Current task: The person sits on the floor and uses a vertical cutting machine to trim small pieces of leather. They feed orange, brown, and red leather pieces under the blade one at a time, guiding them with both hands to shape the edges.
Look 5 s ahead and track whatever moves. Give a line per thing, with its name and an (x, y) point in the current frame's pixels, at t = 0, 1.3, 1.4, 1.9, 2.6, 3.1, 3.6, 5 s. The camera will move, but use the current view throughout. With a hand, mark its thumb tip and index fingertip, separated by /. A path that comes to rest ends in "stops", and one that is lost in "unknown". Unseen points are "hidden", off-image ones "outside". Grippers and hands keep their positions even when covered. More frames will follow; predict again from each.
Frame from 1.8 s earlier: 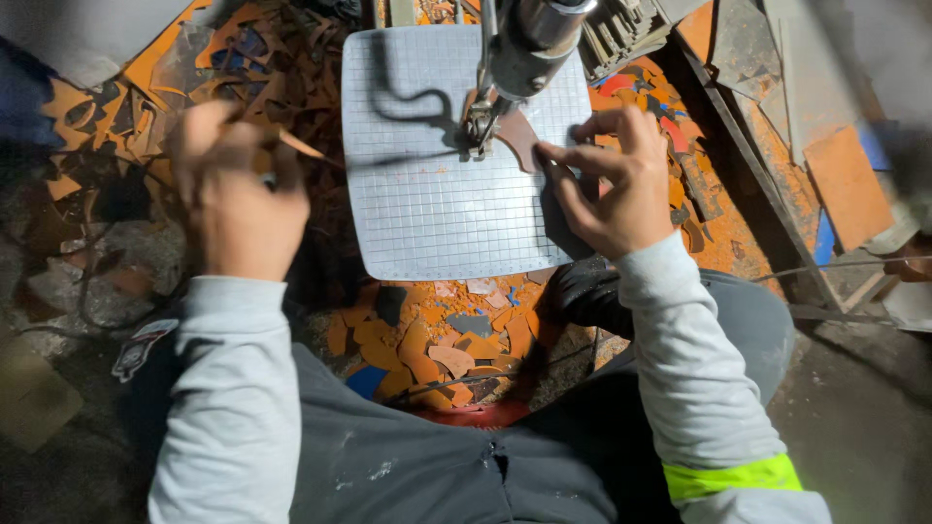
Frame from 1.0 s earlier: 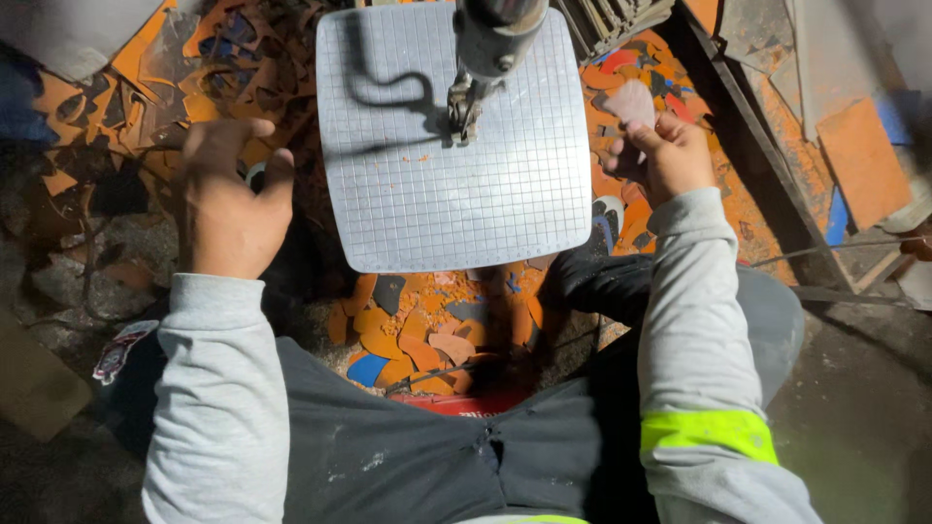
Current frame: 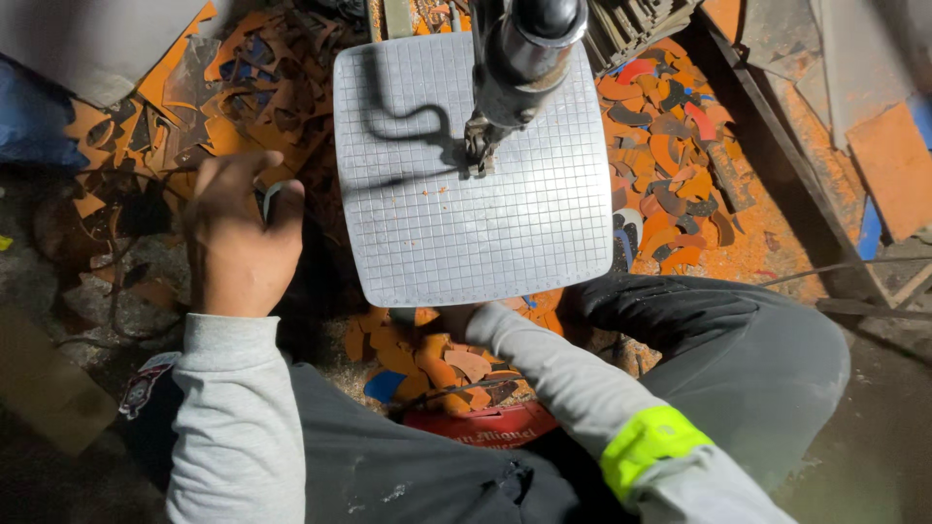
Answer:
dark gray curved leather piece: hidden (485, 226) (484, 224) (481, 220) (481, 218) (480, 217) (483, 213) (485, 206)
left hand: (290, 190)/(270, 166) (462, 280)/(459, 265) (460, 279)/(457, 264) (460, 270)/(457, 258) (458, 269)/(457, 254) (458, 268)/(457, 253) (465, 270)/(464, 244) (462, 260)/(462, 246)
right hand: (415, 325)/(404, 287) (501, 255)/(503, 204) (501, 254)/(503, 203) (499, 250)/(500, 197) (497, 250)/(501, 194) (501, 246)/(501, 193) (504, 243)/(503, 188) (495, 251)/(509, 190)

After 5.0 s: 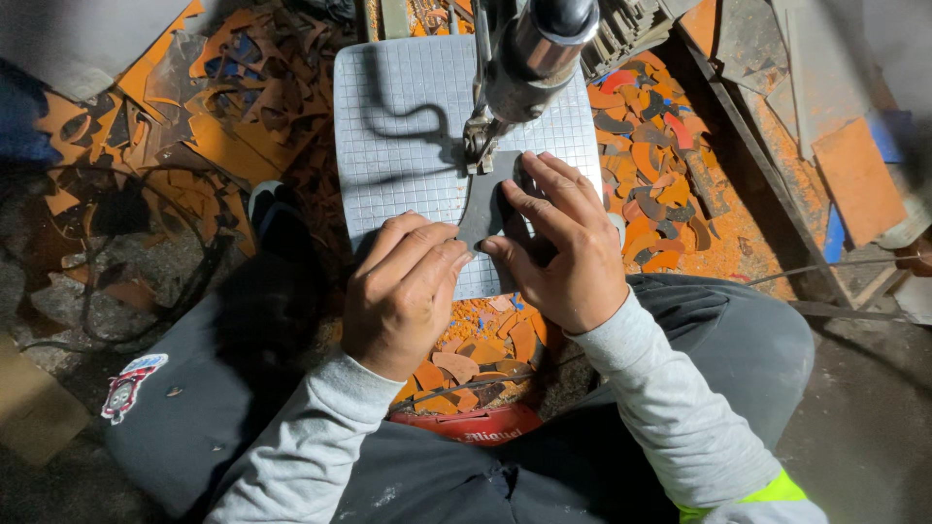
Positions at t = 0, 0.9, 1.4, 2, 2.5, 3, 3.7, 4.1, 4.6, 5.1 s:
dark gray curved leather piece: (484, 201) (486, 197) (485, 194) (490, 186) (489, 185) (488, 184) (490, 182) (490, 178) (488, 172) (492, 166)
left hand: (459, 254)/(461, 240) (474, 254)/(470, 238) (475, 250)/(472, 239) (467, 251)/(475, 233) (467, 253)/(475, 231) (464, 256)/(474, 226) (464, 249)/(474, 221) (444, 184)/(439, 117) (442, 184)/(449, 115) (435, 184)/(449, 120)
right hand: (491, 246)/(507, 186) (496, 240)/(505, 171) (504, 239)/(510, 192) (489, 246)/(512, 189) (493, 241)/(510, 183) (494, 237)/(509, 176) (494, 233)/(505, 176) (497, 230)/(507, 173) (499, 224)/(503, 173) (502, 221)/(498, 179)

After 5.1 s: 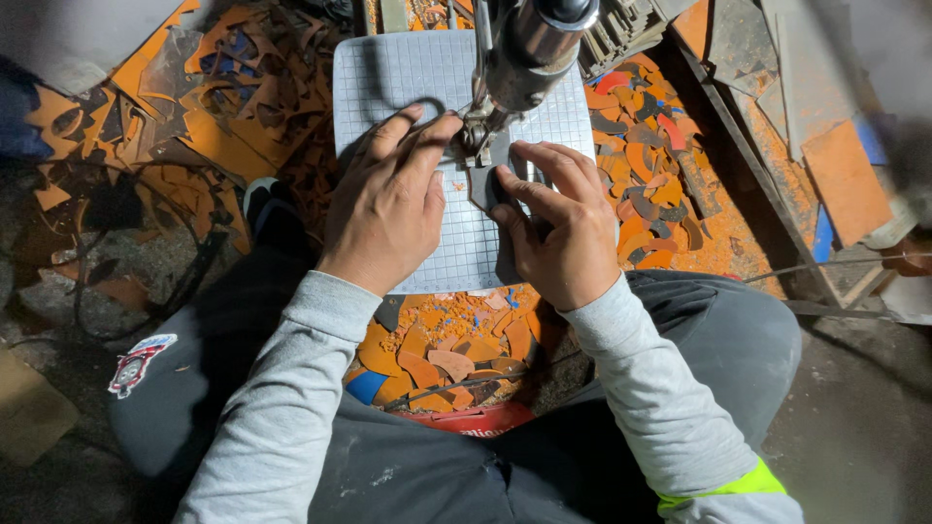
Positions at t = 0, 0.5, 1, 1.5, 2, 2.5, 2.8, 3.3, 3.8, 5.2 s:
dark gray curved leather piece: (491, 160) (487, 156) (487, 150) (483, 145) (478, 136) (462, 119) (457, 116) (452, 108) (447, 107) (436, 103)
left hand: (436, 177)/(450, 115) (435, 170)/(449, 122) (431, 172)/(448, 130) (428, 171)/(447, 131) (428, 175)/(447, 132) (431, 172)/(446, 129) (431, 175)/(443, 132) (431, 172)/(438, 133) (434, 171)/(436, 130) (429, 160)/(432, 126)
right hand: (501, 213)/(497, 172) (504, 206)/(497, 168) (506, 200)/(494, 167) (507, 194)/(494, 164) (506, 189)/(498, 160) (509, 183)/(501, 154) (509, 181)/(500, 151) (509, 174)/(501, 145) (510, 169)/(500, 140) (518, 145)/(518, 119)

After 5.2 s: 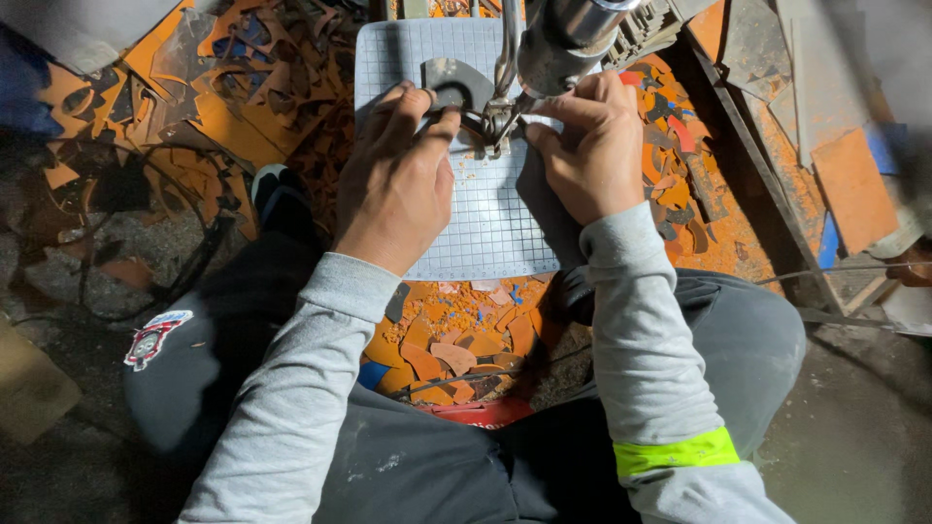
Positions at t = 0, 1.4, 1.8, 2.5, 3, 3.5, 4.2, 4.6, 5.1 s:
dark gray curved leather piece: (466, 84) (666, 136) (638, 183) stops
orange curved leather piece: hidden hidden hidden (402, 388) (525, 231) (526, 228) (521, 210) (494, 197) (491, 191)
left hand: (447, 147)/(451, 113) (311, 146)/(303, 123) (323, 147)/(304, 124) (320, 149)/(301, 126) (327, 140)/(316, 125) (385, 166)/(382, 129) (496, 253)/(493, 211) (491, 253)/(477, 213) (480, 245)/(474, 205)
right hand: (534, 137)/(535, 110) (655, 141)/(643, 142) (467, 328)/(466, 310) (447, 374)/(433, 361) (576, 250)/(563, 228) (571, 226)/(567, 202) (553, 228)/(567, 193) (507, 239)/(520, 179) (498, 240)/(516, 168)

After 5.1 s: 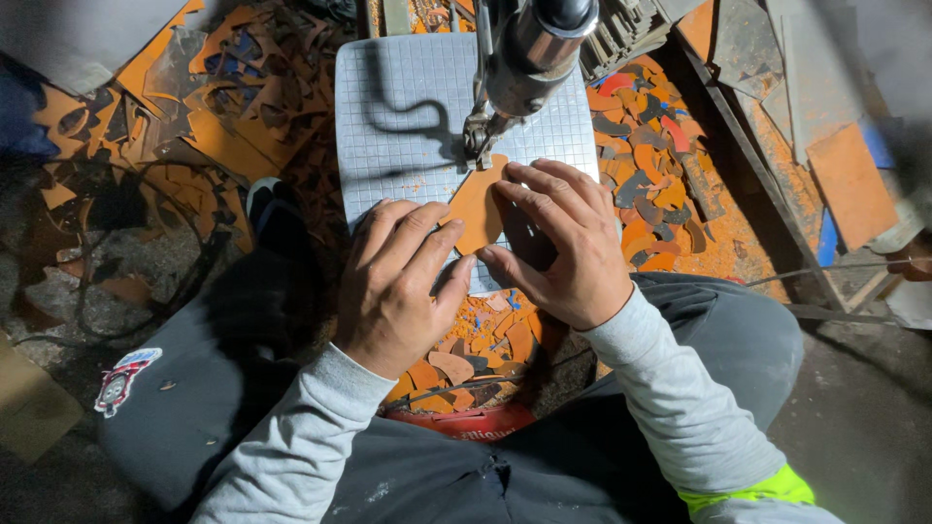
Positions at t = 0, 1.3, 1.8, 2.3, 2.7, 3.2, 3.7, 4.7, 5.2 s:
orange curved leather piece: (476, 207) (475, 203) (485, 196) (486, 192) (486, 190) (487, 185) (486, 182) (485, 175) (486, 169)
left hand: (466, 263)/(458, 222) (473, 254)/(460, 224) (458, 249)/(463, 225) (438, 254)/(464, 218) (442, 261)/(468, 221) (441, 262)/(467, 217) (448, 263)/(469, 216) (448, 256)/(470, 208) (450, 253)/(471, 205)
right hand: (486, 256)/(502, 182) (494, 248)/(495, 196) (488, 253)/(497, 206) (498, 245)/(500, 196) (505, 240)/(501, 190) (506, 232)/(501, 190) (508, 226)/(496, 192) (505, 217)/(495, 184) (507, 212)/(493, 179)

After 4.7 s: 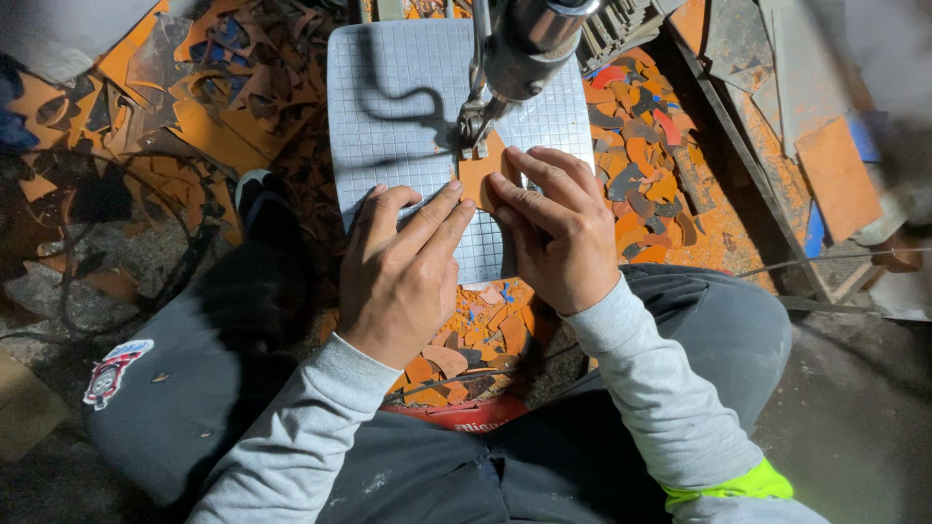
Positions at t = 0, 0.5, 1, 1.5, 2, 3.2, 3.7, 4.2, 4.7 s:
orange curved leather piece: (482, 167) (483, 161) (489, 155) (491, 149) (488, 145) (480, 135) (478, 129) (472, 119) (462, 111)
left hand: (445, 249)/(467, 201) (446, 247)/(469, 197) (452, 171)/(439, 77) (443, 161)/(428, 85) (430, 157)/(435, 98) (411, 146)/(424, 101) (411, 156)/(437, 123) stops
right hand: (503, 210)/(492, 177) (504, 205)/(490, 171) (508, 207)/(490, 172) (497, 195)/(494, 167) (495, 187)/(499, 161) (500, 169)/(507, 148) (501, 166)/(506, 139) (501, 157)/(506, 130) (502, 151)/(506, 125)

